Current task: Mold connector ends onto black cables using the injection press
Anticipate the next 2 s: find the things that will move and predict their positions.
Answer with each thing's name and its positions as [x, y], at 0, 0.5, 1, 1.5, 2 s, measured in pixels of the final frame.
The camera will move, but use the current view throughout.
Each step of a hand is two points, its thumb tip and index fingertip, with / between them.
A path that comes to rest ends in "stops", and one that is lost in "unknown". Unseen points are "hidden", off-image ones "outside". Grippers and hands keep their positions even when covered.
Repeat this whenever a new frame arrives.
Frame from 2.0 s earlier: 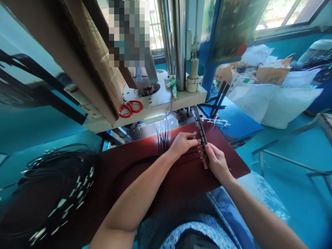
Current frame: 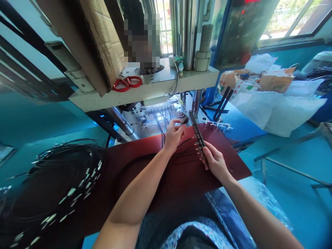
left hand: [186, 125]/[185, 125] [194, 132]/[191, 137] [192, 131]/[190, 136] [192, 130]/[191, 133] [190, 128]/[191, 132]

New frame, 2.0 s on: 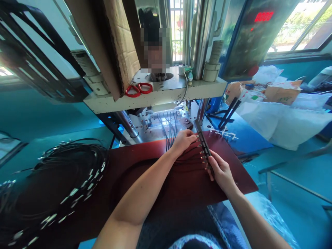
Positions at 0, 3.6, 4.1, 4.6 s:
long slotted metal fixture bar: [204, 147] [198, 152] stops
bunch of black cables: [184, 163] [160, 158] stops
bunch of black cables: [170, 144] [169, 139] [165, 137] [169, 136]
left hand: [195, 136]/[195, 139] [172, 126]/[174, 124] [170, 122]/[172, 119] [174, 119]/[181, 122]

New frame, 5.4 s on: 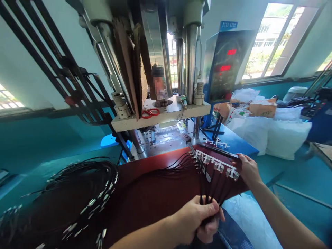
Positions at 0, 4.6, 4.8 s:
long slotted metal fixture bar: [219, 151] [207, 156] [207, 156]
bunch of black cables: [163, 170] [162, 158] [163, 160]
left hand: [220, 200]/[222, 218] [163, 140]/[164, 138] [161, 138]/[168, 133]

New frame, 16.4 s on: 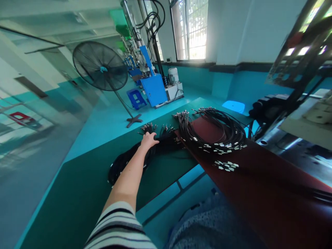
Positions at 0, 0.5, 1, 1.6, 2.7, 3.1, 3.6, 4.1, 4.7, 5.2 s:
bunch of black cables: [148, 147] [166, 144] [223, 136] outside outside outside outside outside outside outside

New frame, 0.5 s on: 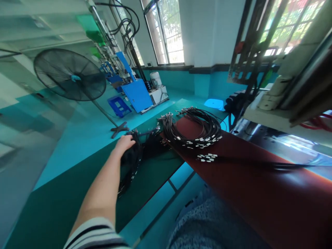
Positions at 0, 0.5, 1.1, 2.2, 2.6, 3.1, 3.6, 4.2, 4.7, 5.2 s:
bunch of black cables: [150, 147] [192, 131] [283, 203] outside outside outside outside outside outside outside

